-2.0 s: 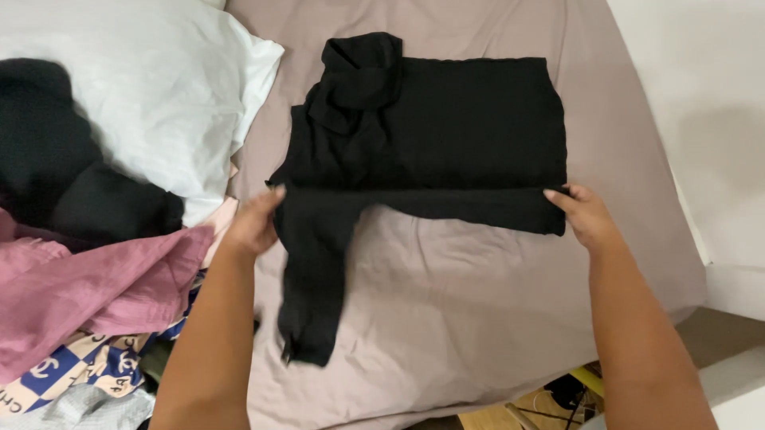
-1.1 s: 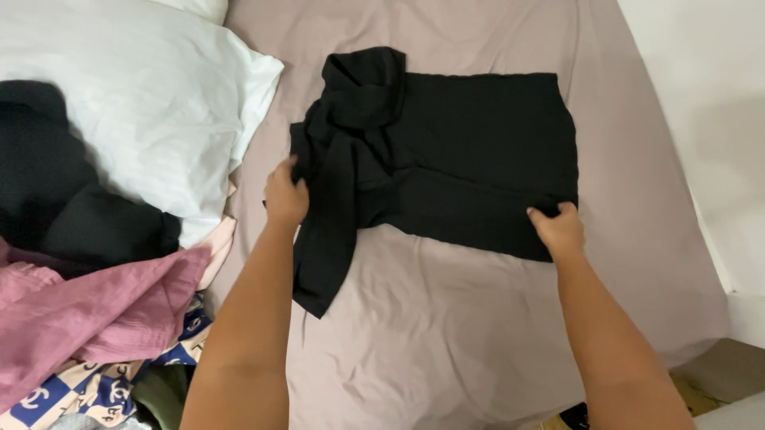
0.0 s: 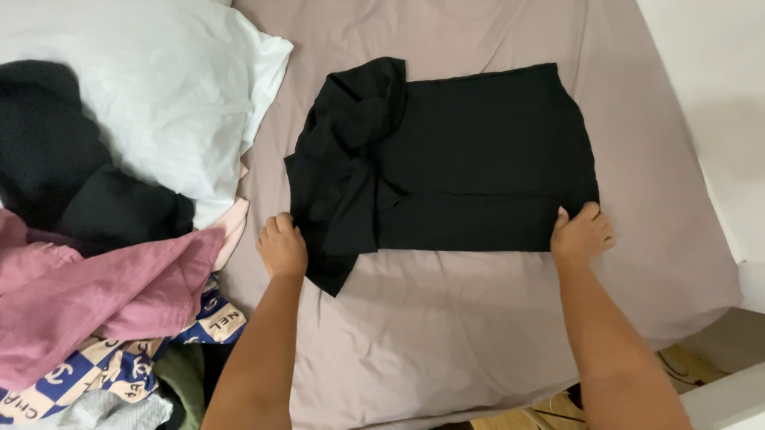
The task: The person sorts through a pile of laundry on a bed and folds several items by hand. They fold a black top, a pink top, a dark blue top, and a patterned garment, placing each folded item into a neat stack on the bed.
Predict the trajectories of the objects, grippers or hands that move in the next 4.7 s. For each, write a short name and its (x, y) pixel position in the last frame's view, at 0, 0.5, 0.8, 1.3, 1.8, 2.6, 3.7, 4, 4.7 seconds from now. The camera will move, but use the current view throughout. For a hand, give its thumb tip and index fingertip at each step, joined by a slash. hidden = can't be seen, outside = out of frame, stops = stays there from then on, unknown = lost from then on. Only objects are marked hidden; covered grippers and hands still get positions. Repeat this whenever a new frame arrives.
black long-sleeved top: (445, 167) (440, 171) (441, 178) (434, 183) (444, 180) (456, 179) (445, 169) stops
left hand: (297, 228)/(288, 219) (332, 264)/(326, 255) (325, 254)/(318, 251) (346, 265)/(348, 267) (390, 220)/(379, 220) (373, 201)/(398, 206) (330, 233)/(308, 229) (347, 242)/(347, 214) (315, 181)/(320, 168)
right hand: (559, 211)/(581, 210) (379, 270)/(377, 265) (355, 257)/(356, 255) (363, 290)/(361, 269) (459, 282)/(429, 262) (533, 233)/(538, 221) (547, 203)/(586, 195) (557, 201)/(575, 200) (408, 142)/(405, 136)

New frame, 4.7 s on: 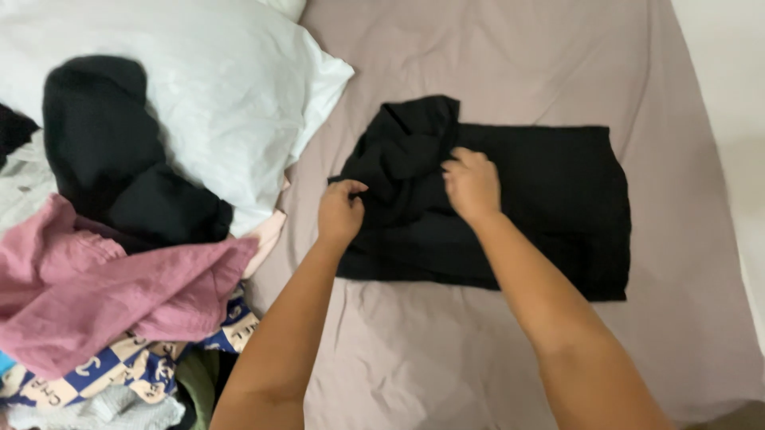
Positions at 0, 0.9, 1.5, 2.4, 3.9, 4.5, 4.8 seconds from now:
black long-sleeved top: (478, 205) (477, 197) (473, 222) (470, 238) (464, 225) (468, 232) (466, 234)
left hand: (354, 198)/(360, 187) (394, 160)/(412, 172) (362, 201)/(368, 192) (378, 246)/(372, 241) (363, 186)/(347, 173) (377, 259)/(343, 222) (357, 285)/(342, 263)
right hand: (448, 175)/(446, 170) (418, 225)/(420, 214) (525, 188)/(511, 155) (619, 244)/(618, 238) (609, 183)/(606, 195) (479, 279)/(474, 274) (355, 320)/(374, 274)

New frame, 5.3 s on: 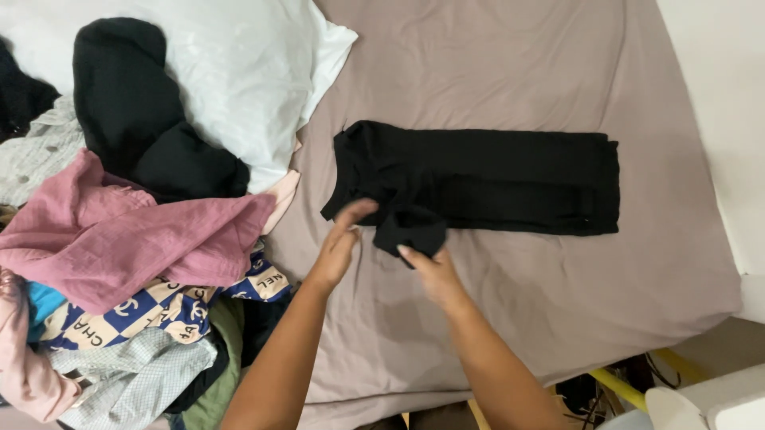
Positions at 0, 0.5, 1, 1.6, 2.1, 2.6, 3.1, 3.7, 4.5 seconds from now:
black long-sleeved top: (475, 180) (480, 181) (491, 181) (481, 181) (498, 183) (484, 177) (482, 169) (486, 177) (396, 171)
left hand: (356, 227)/(358, 200) (401, 225)/(413, 200) (398, 200)/(398, 193) (413, 194)/(418, 180) (398, 189)/(401, 177) (449, 186)/(461, 162) (459, 201)/(439, 147) (442, 197)/(440, 163) (356, 170)/(352, 170)
right hand: (402, 249)/(402, 235) (503, 274)/(490, 229) (577, 185)/(590, 171) (546, 193)/(571, 184) (603, 176)/(609, 176) (577, 183)/(619, 170) (570, 181)/(587, 187) (589, 181)/(593, 176) (355, 203)/(366, 164)

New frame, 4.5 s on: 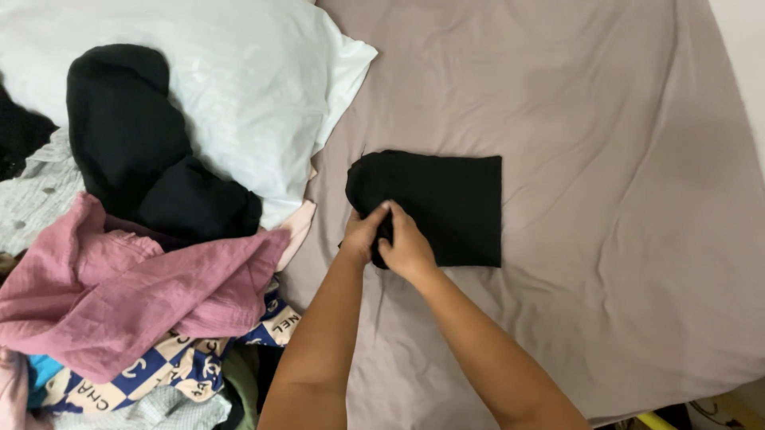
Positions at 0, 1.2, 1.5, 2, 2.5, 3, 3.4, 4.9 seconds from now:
black long-sleeved top: (428, 209) (402, 230) (464, 281) (692, 213) (670, 187) (666, 187) (675, 169) (675, 169)
pink buttoned top: (137, 287) (137, 287) (137, 287) (137, 287) (137, 287) (137, 287) (137, 287) (271, 218)
left hand: (381, 201)/(375, 197) (366, 176)/(414, 200) (434, 245)/(450, 238) (591, 189)/(606, 170) (594, 202)/(572, 181) (606, 226)/(602, 211) (525, 242)/(520, 212) (217, 276)/(212, 265)
right hand: (381, 240)/(394, 199) (434, 267)/(418, 229) (504, 336)/(451, 326) outside/(729, 225) (699, 259)/(676, 251) (690, 238)/(714, 220) (604, 224)/(619, 202) (277, 273)/(265, 255)

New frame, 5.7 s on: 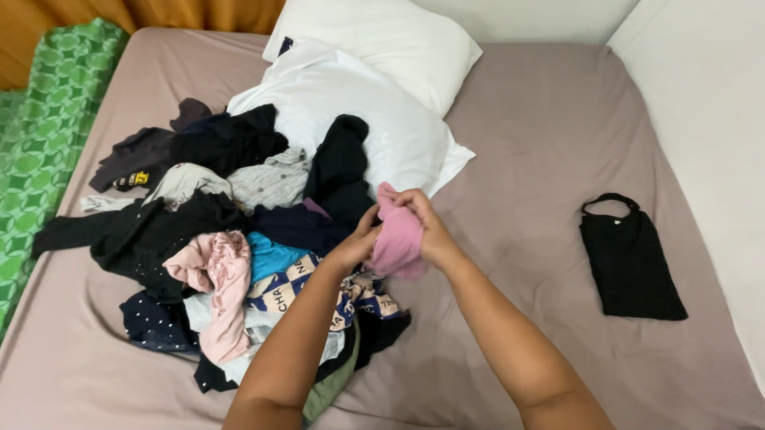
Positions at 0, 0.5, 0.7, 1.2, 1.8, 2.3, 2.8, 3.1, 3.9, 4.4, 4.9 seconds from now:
pink buttoned top: (397, 236) (417, 258) (412, 267) (433, 226) (449, 231) (458, 264) (476, 264) (559, 246) (500, 228) (475, 235) (491, 236)
left hand: (387, 224)/(381, 205) (422, 234)/(421, 188) (415, 234)/(416, 199) (363, 208)/(359, 191) (386, 174)/(386, 177) (366, 260)/(384, 224) (413, 165)/(415, 166) (450, 145)/(451, 138) (422, 238)/(413, 224) (429, 338)/(429, 313) (406, 295)/(408, 294)
right hand: (390, 232)/(395, 207) (432, 231)/(440, 200) (434, 229)/(434, 229) (525, 185)/(529, 186) (538, 213)/(538, 217) (581, 260)/(579, 249) (613, 307)/(602, 301) (746, 218)/(745, 204) (500, 366)/(485, 333) (547, 286)/(537, 266) (551, 291)/(551, 276)

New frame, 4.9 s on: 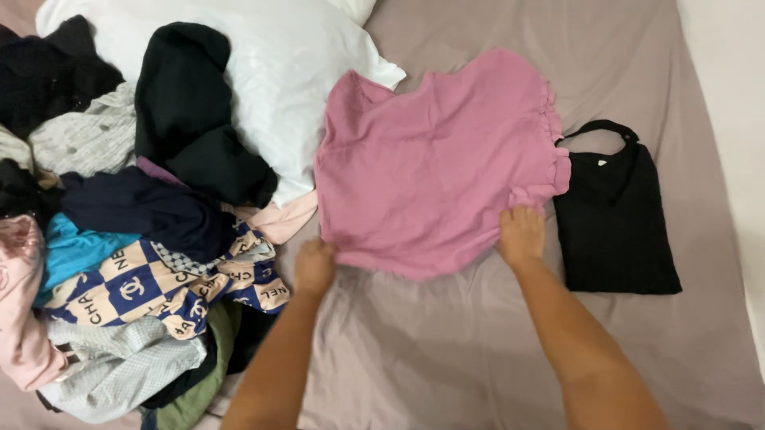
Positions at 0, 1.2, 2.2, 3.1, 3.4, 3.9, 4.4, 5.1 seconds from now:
pink buttoned top: (433, 170) (428, 176) (440, 188) (435, 195) (432, 201) (434, 210) (428, 222) (432, 231)
left hand: (326, 251)/(330, 250) (325, 222)/(310, 213) (315, 236)/(307, 228) (345, 179)/(336, 164) (355, 166)/(340, 143) (347, 169)/(341, 163) (318, 176)/(311, 170) (311, 235)/(307, 228)
right hand: (504, 235)/(504, 216) (532, 220)/(548, 203) (561, 240)/(583, 241) (489, 164)/(488, 149) (491, 146)/(491, 121) (498, 147)/(504, 119) (542, 163)/(543, 150) (568, 230)/(573, 227)

